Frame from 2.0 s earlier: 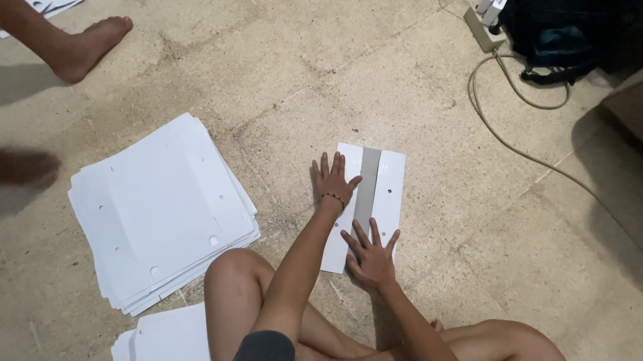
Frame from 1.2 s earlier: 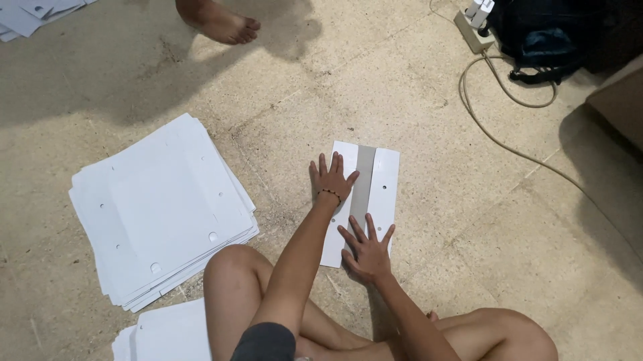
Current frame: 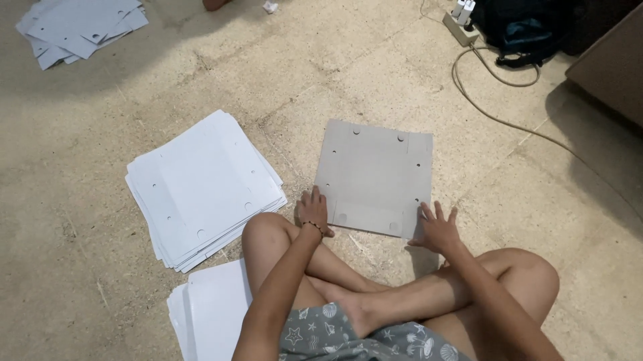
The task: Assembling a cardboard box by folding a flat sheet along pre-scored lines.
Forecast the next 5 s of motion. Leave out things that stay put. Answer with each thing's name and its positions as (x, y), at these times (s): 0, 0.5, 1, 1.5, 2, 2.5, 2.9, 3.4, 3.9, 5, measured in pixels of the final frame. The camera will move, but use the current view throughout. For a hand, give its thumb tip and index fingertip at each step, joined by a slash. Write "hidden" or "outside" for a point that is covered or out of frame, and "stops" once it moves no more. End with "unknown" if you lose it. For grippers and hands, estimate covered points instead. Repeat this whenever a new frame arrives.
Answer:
grey and white cardboard box blank: (374, 178) (374, 178) (378, 186) (380, 181) (379, 176) (385, 172) (384, 172) (385, 172) (384, 186) (379, 178)
left hand: (333, 236)/(320, 196) (324, 206)/(327, 203) (333, 192)/(311, 179) (341, 197)/(331, 198) (348, 193)/(328, 190) (345, 190)/(331, 187) (330, 197)/(326, 186) (353, 221)/(348, 190) (338, 203)/(331, 184) (351, 203)/(339, 198)
right hand: (410, 245)/(421, 218) (417, 241)/(413, 217) (418, 219)/(425, 213) (409, 221)/(424, 214) (410, 217)/(416, 214) (421, 203)/(430, 200) (429, 214)/(434, 212) (431, 222)/(432, 218) (428, 217)/(444, 198) (400, 216)/(416, 217)

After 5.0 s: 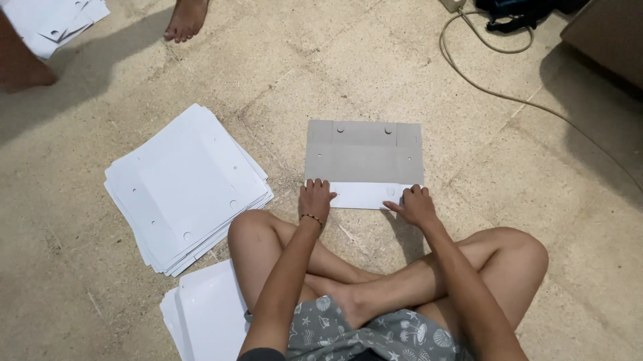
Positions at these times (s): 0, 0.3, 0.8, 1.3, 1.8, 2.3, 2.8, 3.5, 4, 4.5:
left hand: (336, 194)/(323, 190) (346, 197)/(330, 193) (363, 202)/(334, 196) (338, 194)/(328, 193) (338, 196)/(319, 203) (359, 196)/(331, 199) (358, 195)/(336, 196) (357, 198)/(330, 196) (355, 195)/(327, 197) (338, 190)/(323, 199)
right hand: (387, 204)/(405, 203) (385, 202)/(402, 203) (371, 204)/(396, 205) (387, 201)/(398, 202) (379, 202)/(397, 206) (367, 202)/(398, 200) (373, 197)/(399, 201) (366, 203)/(397, 203) (366, 201)/(396, 201) (379, 199)/(400, 204)

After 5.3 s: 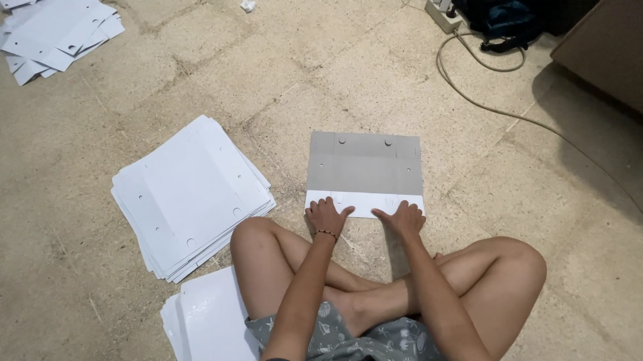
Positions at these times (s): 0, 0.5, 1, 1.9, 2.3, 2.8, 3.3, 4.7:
grey and white cardboard box blank: (365, 174) (362, 175) (370, 171) (352, 188) (366, 203) (357, 198) (358, 197) (358, 185)
left hand: (354, 206)/(331, 208) (353, 207)/(327, 208) (359, 198)/(342, 188) (343, 248)/(342, 210) (321, 215)/(330, 206) (316, 202)/(311, 199) (337, 233)/(318, 204) (339, 204)/(317, 208)
right hand: (371, 210)/(398, 213) (371, 214)/(397, 216) (367, 213)/(389, 225) (396, 226)/(400, 209) (406, 261)/(407, 208) (405, 245)/(397, 218) (400, 215)/(398, 209) (375, 216)/(395, 216)

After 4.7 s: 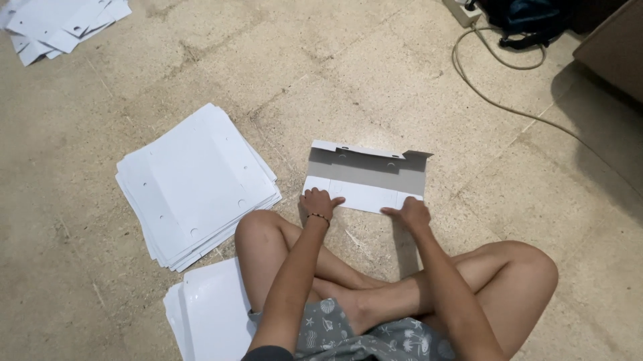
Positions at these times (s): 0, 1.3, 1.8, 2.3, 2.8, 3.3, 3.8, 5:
left hand: (345, 198)/(323, 201) (334, 191)/(322, 196) (335, 192)/(323, 196) (336, 191)/(319, 195) (331, 190)/(319, 195) (335, 194)/(320, 198) (371, 203)/(351, 171) (373, 243)/(353, 207)
right hand: (382, 211)/(402, 212) (388, 204)/(404, 210) (384, 205)/(407, 209) (385, 202)/(407, 206) (385, 203)/(406, 206) (395, 207)/(414, 211) (374, 230)/(391, 219) (413, 203)/(415, 195)

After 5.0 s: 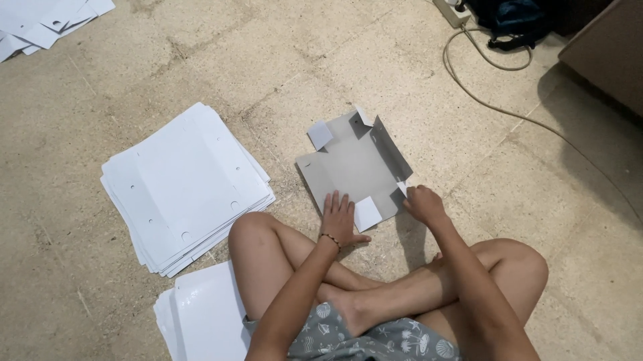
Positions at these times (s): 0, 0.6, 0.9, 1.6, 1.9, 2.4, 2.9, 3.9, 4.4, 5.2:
grey and white cardboard box blank: (356, 170) (374, 179) (376, 177) (368, 184) stops
left hand: (371, 241)/(351, 206) (353, 234)/(353, 209) (358, 219)/(351, 211) (352, 202)/(343, 199) (367, 220)/(346, 202) (353, 218)/(348, 213) (345, 212)/(335, 209) (346, 218)/(329, 210) (359, 217)/(343, 209) (345, 213)/(328, 207)
right hand: (409, 201)/(411, 194) (412, 245)/(397, 213) (407, 225)/(400, 215) (389, 211)/(406, 200) (378, 219)/(402, 209) (387, 223)/(402, 221) (388, 217)/(408, 218) (391, 218)/(416, 213) (379, 217)/(407, 208) (392, 215)/(417, 212)

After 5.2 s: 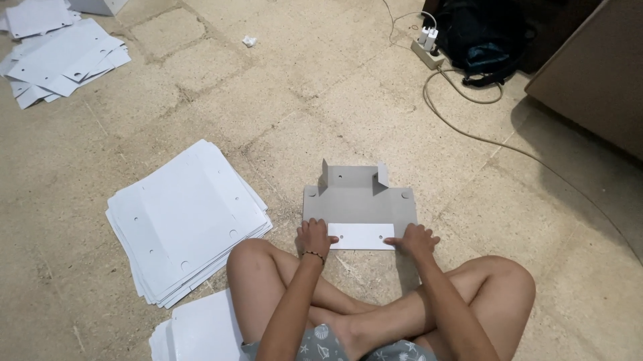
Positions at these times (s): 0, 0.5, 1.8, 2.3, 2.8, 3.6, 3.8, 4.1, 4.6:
grey and white cardboard box blank: (359, 208) (358, 208) (358, 203) (348, 204) (345, 201) (342, 198) (343, 199) (349, 203) (354, 203)
left hand: (338, 240)/(322, 235) (337, 238)/(321, 232) (322, 223)/(322, 232) (344, 221)/(338, 215) (379, 240)/(371, 228) (378, 236)/(371, 225) (380, 238)/(374, 226) (354, 243)/(329, 202) (331, 238)/(315, 213)
right hand: (383, 241)/(407, 237) (382, 242)/(407, 236) (400, 224)/(403, 230) (403, 232)/(405, 238) (391, 224)/(390, 227) (385, 225)/(384, 224) (386, 225)/(385, 225) (402, 228)/(407, 225) (374, 236)/(391, 220)

